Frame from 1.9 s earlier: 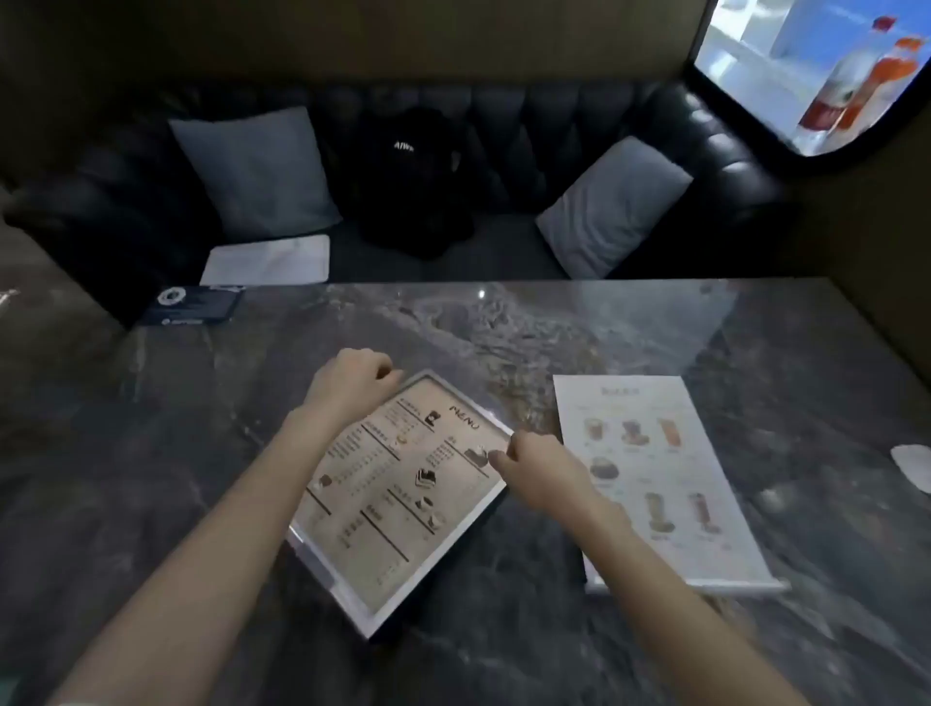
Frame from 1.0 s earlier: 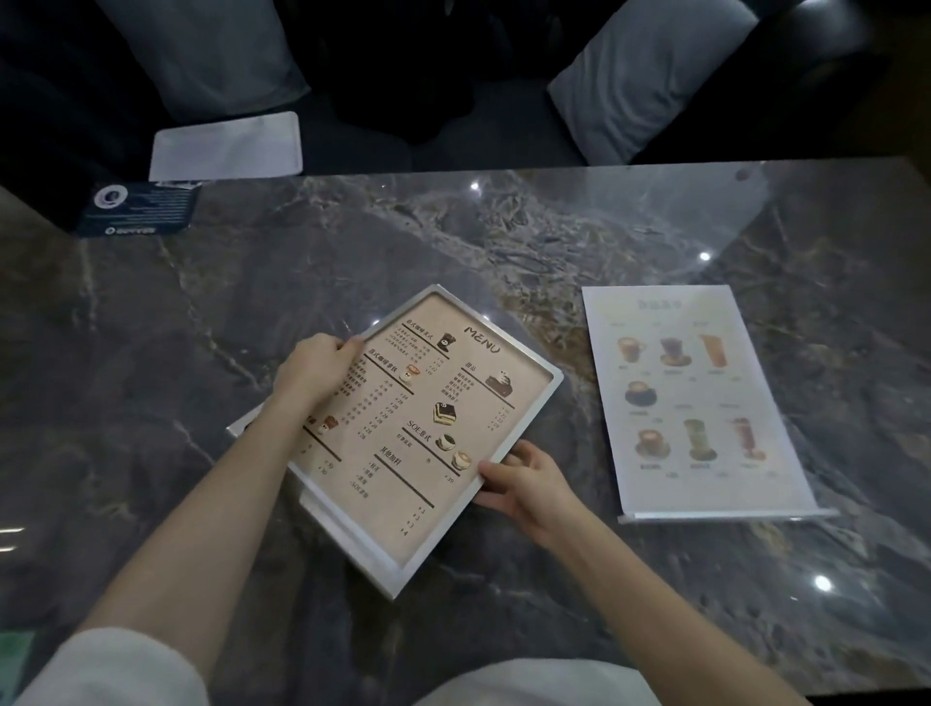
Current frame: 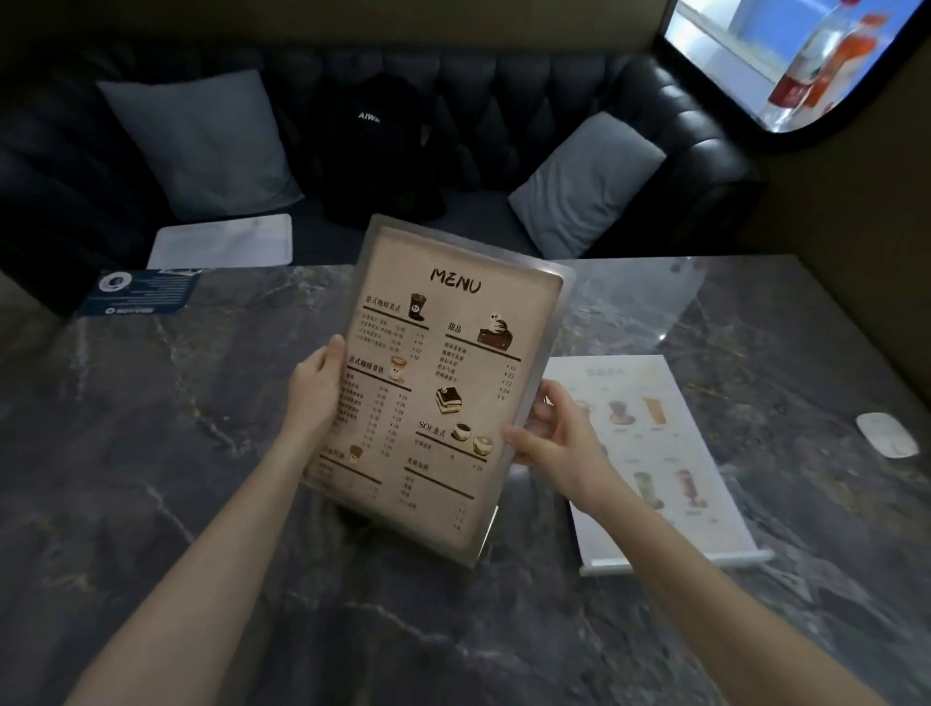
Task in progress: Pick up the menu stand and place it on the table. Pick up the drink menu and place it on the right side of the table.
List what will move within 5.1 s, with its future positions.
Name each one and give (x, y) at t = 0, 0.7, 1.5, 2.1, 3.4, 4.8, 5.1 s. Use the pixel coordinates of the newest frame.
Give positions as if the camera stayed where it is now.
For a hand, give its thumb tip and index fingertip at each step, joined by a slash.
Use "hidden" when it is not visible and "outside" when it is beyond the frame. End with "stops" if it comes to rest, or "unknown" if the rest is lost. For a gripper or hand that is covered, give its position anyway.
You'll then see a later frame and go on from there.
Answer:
brown metal-framed menu stand: (429, 384) (442, 392) (429, 410) stops
white drink menu in acrylic holder: (640, 454) (640, 454) (640, 454) (640, 454) (647, 379) (693, 393) (797, 397)
left hand: (340, 335)/(362, 365) (350, 348)/(378, 359) (379, 416)/(349, 386) (601, 520)/(566, 477) (619, 441)/(600, 423) (720, 386)/(700, 369) (859, 381)/(814, 358)
right hand: (505, 430)/(510, 388) (511, 460)/(520, 421) (504, 480)/(512, 460) (720, 469)/(704, 439) (741, 481)/(748, 449) (841, 494)/(833, 488) outside

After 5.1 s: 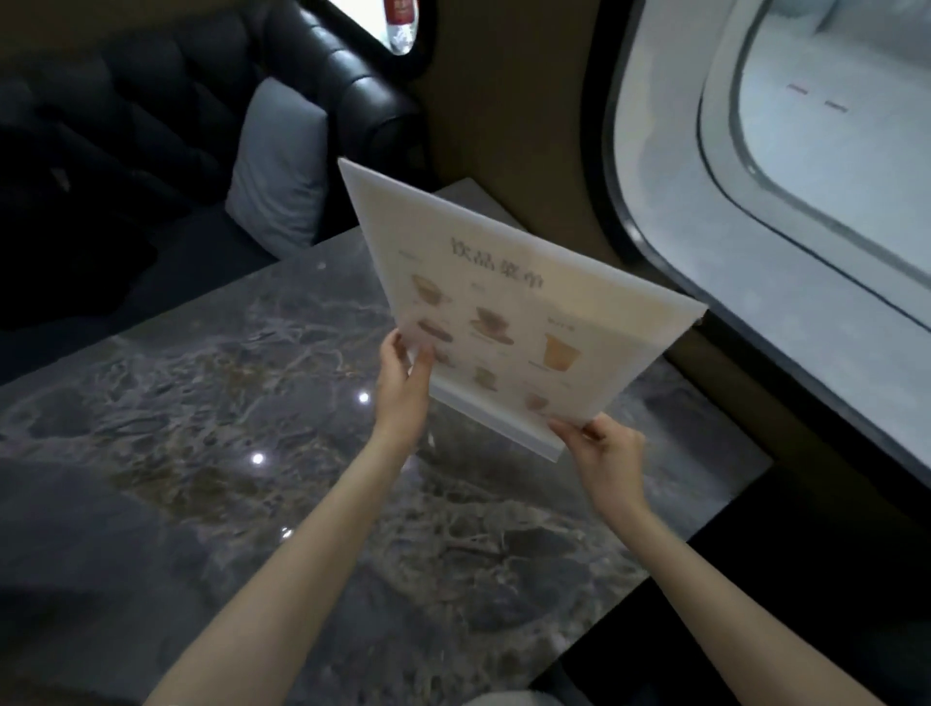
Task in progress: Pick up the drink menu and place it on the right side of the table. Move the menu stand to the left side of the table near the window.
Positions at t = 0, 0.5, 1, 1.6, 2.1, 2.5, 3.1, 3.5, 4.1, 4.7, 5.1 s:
white drink menu in acrylic holder: (490, 329) (676, 265) (676, 274) (665, 284) (670, 280) (677, 294) stops
left hand: (431, 339)/(408, 323) (615, 268)/(591, 255) (625, 274)/(607, 262) (621, 284)/(602, 271) (610, 328)/(595, 311) (515, 362)/(502, 372) (117, 562)/(93, 509) outside outside outside outside
right hand: (554, 419)/(555, 411) (710, 370)/(713, 380) (703, 371)/(706, 383) (703, 375)/(706, 382) (700, 401)/(706, 411) (574, 379)/(577, 380) (165, 537)/(175, 483) outside outside/(14, 679) (26, 703)/(27, 657) (37, 702)/(33, 649)

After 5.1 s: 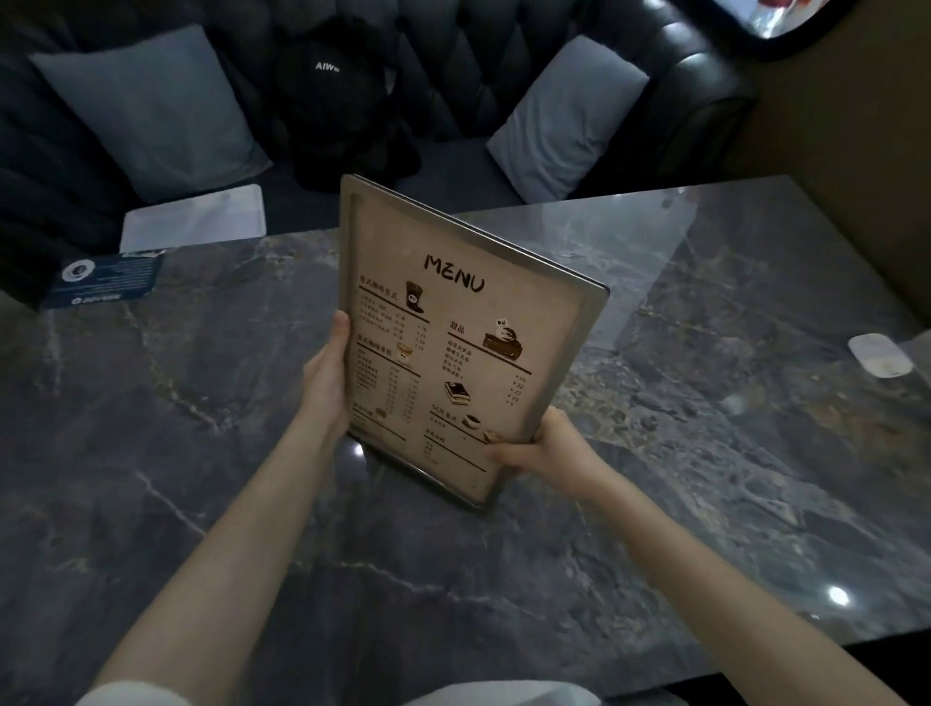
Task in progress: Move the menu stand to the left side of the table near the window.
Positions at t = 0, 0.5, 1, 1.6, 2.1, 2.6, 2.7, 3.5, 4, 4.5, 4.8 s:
brown metal-framed menu stand: (444, 354) (641, 314) (884, 253) outside outside (923, 195) (916, 195) (904, 199) outside outside outside
left hand: (354, 314)/(381, 331) (555, 254)/(569, 279) (812, 186)/(775, 219) outside/(897, 159) (904, 122)/(903, 149) (874, 139)/(876, 165) (866, 143)/(873, 165) (851, 149)/(829, 174) (878, 213)/(849, 235) (873, 249)/(838, 248) (847, 260)/(853, 273)
right hand: (486, 451)/(481, 413) (672, 421)/(669, 384) (917, 360)/(907, 327) outside outside (923, 265)/(916, 266) (922, 263)/(914, 263) (918, 261)/(916, 259) outside outside outside

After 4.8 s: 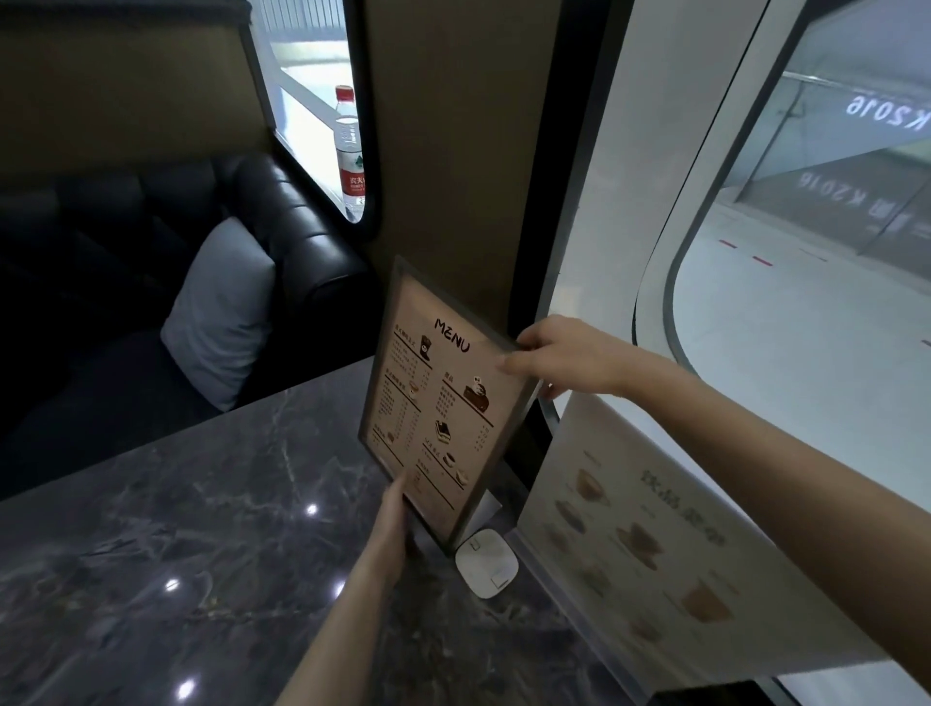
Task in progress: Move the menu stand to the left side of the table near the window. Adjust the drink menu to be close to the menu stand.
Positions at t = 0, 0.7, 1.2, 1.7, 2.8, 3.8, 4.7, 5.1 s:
brown metal-framed menu stand: (441, 406) (450, 396) (476, 385) (478, 382) (485, 381) (487, 392) (485, 402) (485, 402)
white drink menu in acrylic holder: (640, 549) (640, 549) (640, 549) (640, 549) (640, 549) (640, 549) (633, 545) (621, 522)
left hand: (413, 471)/(433, 477) (430, 460)/(423, 462) (458, 446)/(446, 440) (459, 449)/(441, 440) (464, 447)/(442, 440) (510, 490)/(510, 491) (602, 658)/(571, 594) (571, 644)/(548, 582)
right hand: (494, 354)/(505, 371) (512, 347)/(517, 369) (538, 336)/(539, 357) (542, 332)/(540, 353) (552, 331)/(547, 349) (655, 377)/(646, 387) (726, 468)/(713, 488) (724, 428)/(704, 443)

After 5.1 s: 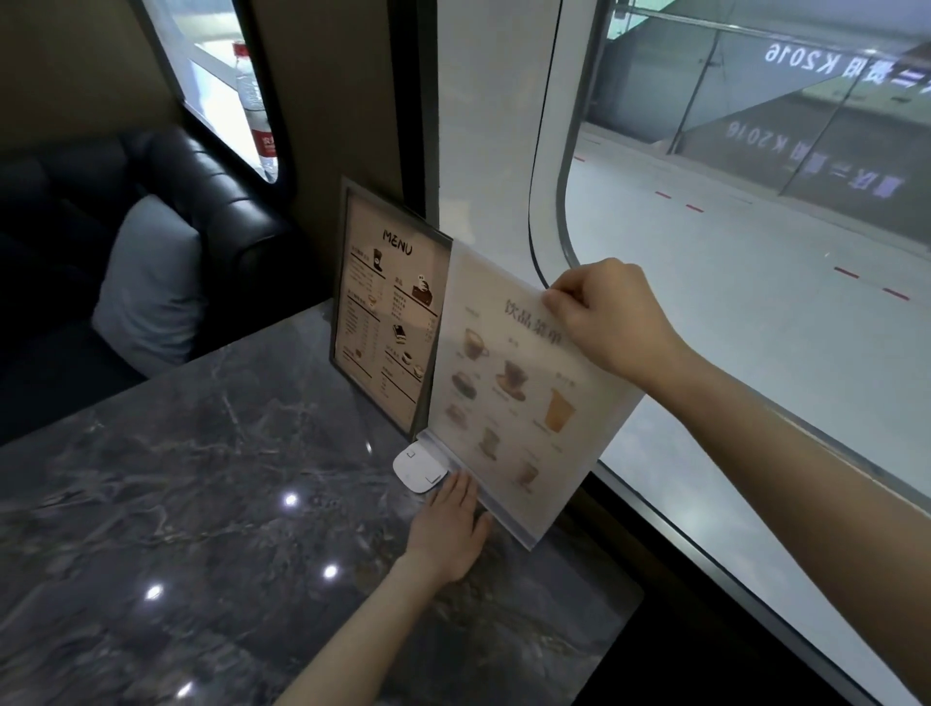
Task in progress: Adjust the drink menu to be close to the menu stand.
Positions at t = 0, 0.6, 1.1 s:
left hand: (490, 508)/(472, 469) (472, 507)/(466, 471) (467, 506)/(462, 469)
right hand: (554, 278)/(548, 299) (558, 281)/(550, 300) (533, 284)/(535, 278)

